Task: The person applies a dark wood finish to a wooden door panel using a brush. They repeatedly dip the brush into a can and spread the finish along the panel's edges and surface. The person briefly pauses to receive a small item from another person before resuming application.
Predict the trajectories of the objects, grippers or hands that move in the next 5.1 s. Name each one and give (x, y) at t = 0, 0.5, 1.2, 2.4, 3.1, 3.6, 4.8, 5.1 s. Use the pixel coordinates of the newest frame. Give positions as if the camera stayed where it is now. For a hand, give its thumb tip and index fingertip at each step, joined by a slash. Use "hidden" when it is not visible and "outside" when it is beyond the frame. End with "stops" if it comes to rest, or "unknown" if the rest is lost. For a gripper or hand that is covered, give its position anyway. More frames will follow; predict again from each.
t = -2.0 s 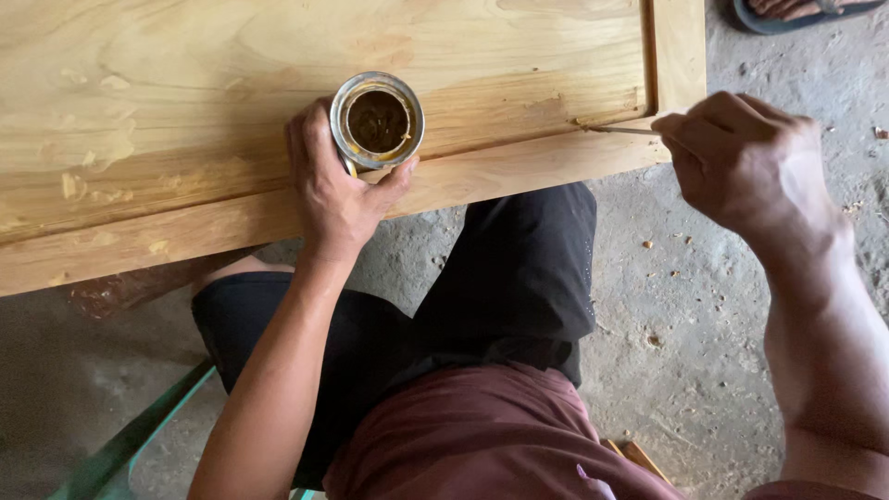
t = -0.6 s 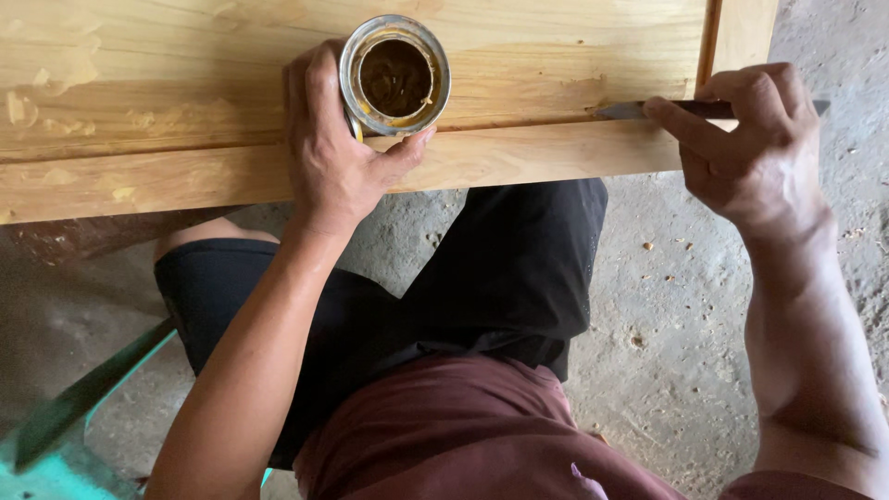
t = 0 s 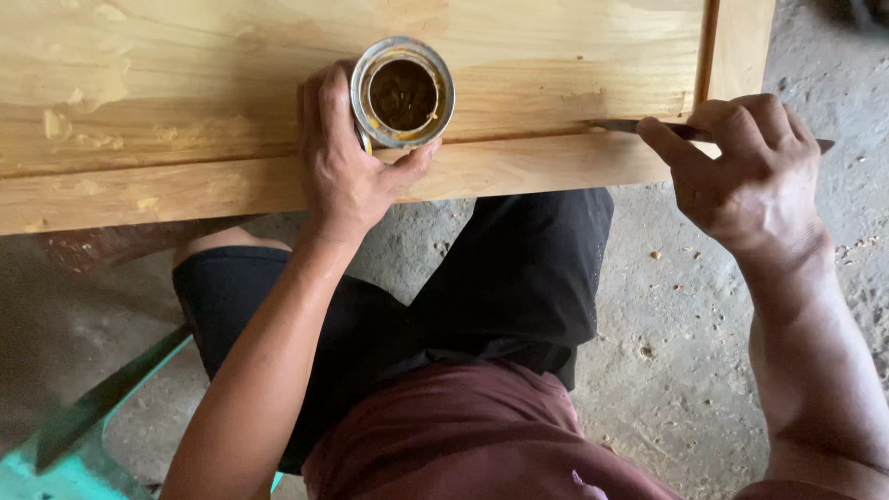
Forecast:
small open tin can with yellow label: (401, 94) (402, 89) (409, 91) (406, 90) (402, 97) (580, 52) (564, 79) (418, 31)
thin dark metal knife blade: (702, 135) (705, 141) (707, 134) (753, 148) (577, 91) (737, 194) (713, 124) (706, 105)
left hand: (439, 134)/(360, 61) (438, 130)/(358, 56) (442, 134)/(356, 59) (437, 132)/(361, 58) (437, 142)/(366, 65) (592, 123)/(560, 12) (547, 123)/(539, 22) (451, 67)/outside
right hand: (665, 132)/(646, 124) (658, 131)/(663, 132) (659, 133)/(681, 132) (727, 140)/(721, 147) (580, 123)/(592, 81) (726, 213)/(756, 187) (611, 92)/(621, 81) (724, 108)/(721, 112)

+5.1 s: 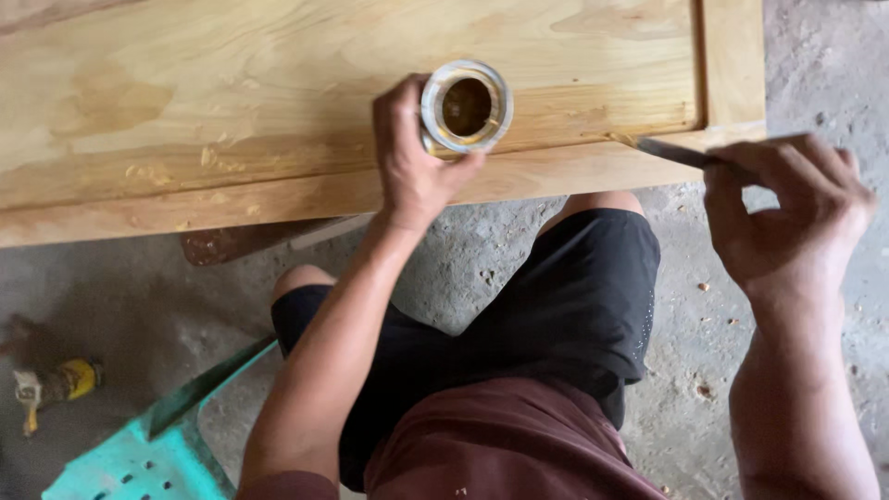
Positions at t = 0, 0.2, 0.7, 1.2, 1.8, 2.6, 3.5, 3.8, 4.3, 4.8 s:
small open tin can with yellow label: (464, 108) (437, 105) (467, 106) (469, 106) (474, 105) (477, 105) (483, 109) (483, 110) (485, 112) (492, 111)
thin dark metal knife blade: (706, 161) (679, 164) (690, 155) (704, 144) (658, 151) (646, 150) (644, 130) (647, 151) (659, 156) (670, 143)
left hand: (490, 133)/(428, 76) (458, 135)/(396, 84) (478, 135)/(422, 70) (482, 134)/(426, 72) (488, 136)/(429, 68) (492, 138)/(432, 68) (496, 140)/(441, 71) (493, 141)/(441, 72) (496, 140)/(443, 70) (496, 150)/(452, 77)
right hand: (722, 163)/(719, 166) (705, 170)/(700, 173) (677, 147)/(641, 144) (675, 141)/(665, 139) (645, 140)/(630, 138) (663, 141)/(655, 149) (609, 135)/(605, 135) (635, 146)/(604, 140) (622, 157)/(637, 159) (691, 144)/(670, 138)

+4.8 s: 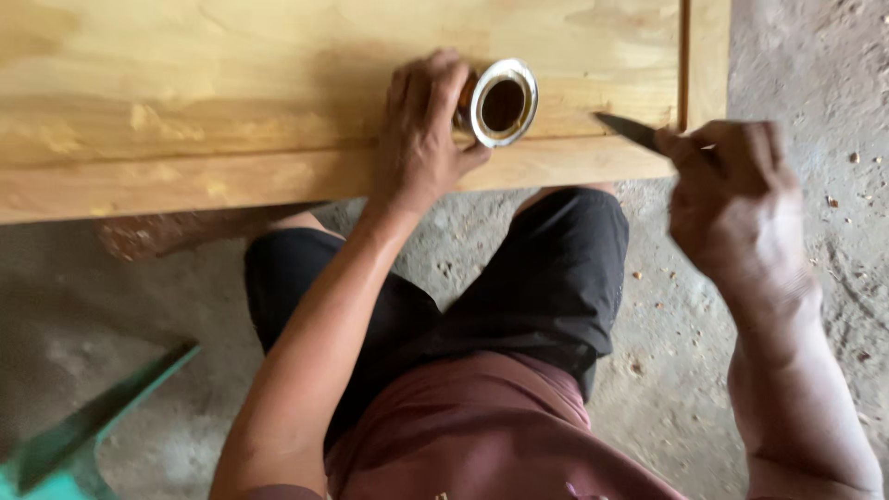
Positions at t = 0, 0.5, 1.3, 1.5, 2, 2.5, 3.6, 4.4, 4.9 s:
small open tin can with yellow label: (495, 103) (501, 108) (491, 87) (490, 91) (491, 90) (492, 90) (481, 86) stops
thin dark metal knife blade: (674, 144) (520, 106) (630, 155) (627, 147) (638, 148) (664, 155) (746, 130) (771, 137) (719, 126)
left hand: (488, 144)/(462, 62) (489, 145)/(475, 72) (497, 122)/(445, 47) (497, 124)/(448, 47) (496, 121)/(446, 48) (495, 123)/(447, 46) (488, 126)/(447, 49) stops
right hand: (695, 146)/(673, 140) (540, 122)/(541, 112) (630, 152)/(595, 147) (611, 143)/(596, 140) (614, 141)/(613, 140) (648, 147)/(647, 140) (744, 124)/(716, 124) (764, 131)/(750, 127) (754, 141)/(761, 144)

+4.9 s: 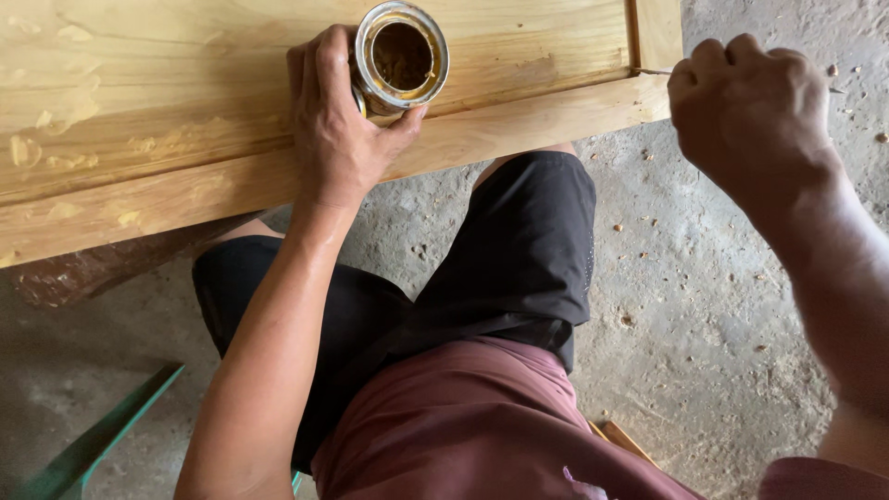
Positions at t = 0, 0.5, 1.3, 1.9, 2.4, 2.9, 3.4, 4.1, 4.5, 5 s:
small open tin can with yellow label: (399, 60) (403, 65) (403, 67) (413, 88) (402, 69) (379, 62) (371, 59) (378, 62) (380, 66) (292, 115)
thin dark metal knife blade: (670, 74) (674, 78) (696, 78) (451, 86) (552, 89) (547, 122) (576, 120) (545, 128) (545, 119) (457, 129)
left hand: (417, 107)/(347, 35) (415, 112)/(350, 36) (425, 111)/(353, 35) (414, 121)/(371, 50) (419, 106)/(352, 30) (410, 96)/(318, 28) (402, 84)/(306, 31) (405, 87)/(312, 28) (400, 95)/(313, 32) (323, 136)/(222, 91)
right hand: (707, 86)/(716, 89) (687, 60)/(706, 73) (724, 61)/(700, 78) (480, 114)/(471, 77) (578, 83)/(576, 96) (548, 126)/(506, 117) (553, 113)/(536, 109) (524, 123)/(518, 121) (563, 126)/(555, 123) (504, 126)/(473, 127)

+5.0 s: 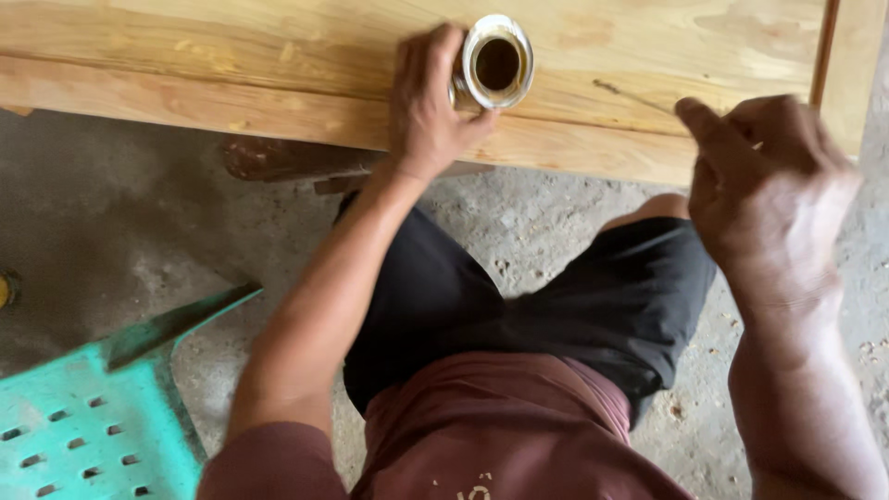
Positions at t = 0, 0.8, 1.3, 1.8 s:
small open tin can with yellow label: (492, 65) (509, 61) (441, 23) (309, 0)
thin dark metal knife blade: (672, 112) (553, 83) (610, 115) (572, 124)
left hand: (501, 95)/(454, 23) (510, 99)/(474, 27) (464, 64)/outside (345, 25)/outside
right hand: (725, 122)/(692, 115) (566, 72)/(570, 84) (634, 122)/(625, 119) (576, 132)/(573, 110)

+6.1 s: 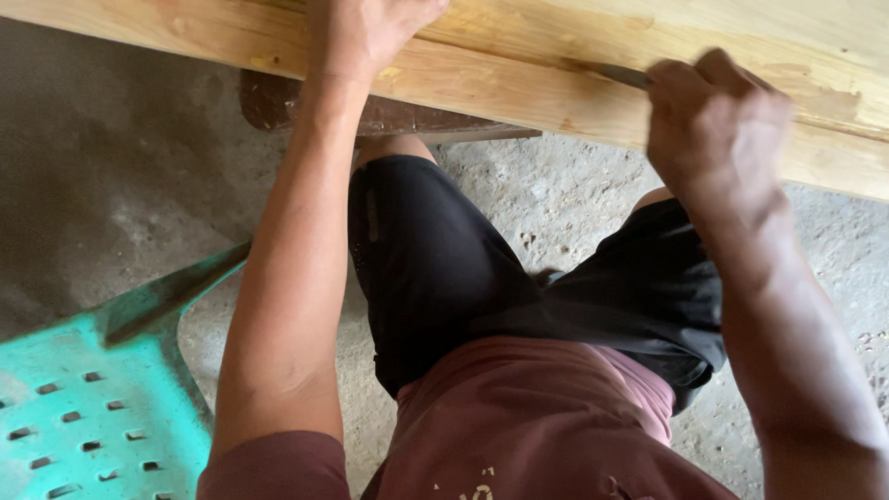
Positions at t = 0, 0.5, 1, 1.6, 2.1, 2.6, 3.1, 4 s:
small open tin can with yellow label: hidden hidden outside outside outside outside (618, 128) (797, 68)
thin dark metal knife blade: (642, 81) (696, 93) (653, 154) (700, 125) (704, 118) (591, 159) (759, 227) outside
right hand: (682, 63)/(664, 87) (713, 73)/(709, 100) (668, 160)/(656, 158) (692, 112)/(660, 103) (672, 99)/(659, 92) (604, 202)/(601, 157) (774, 256)/(782, 218) outside

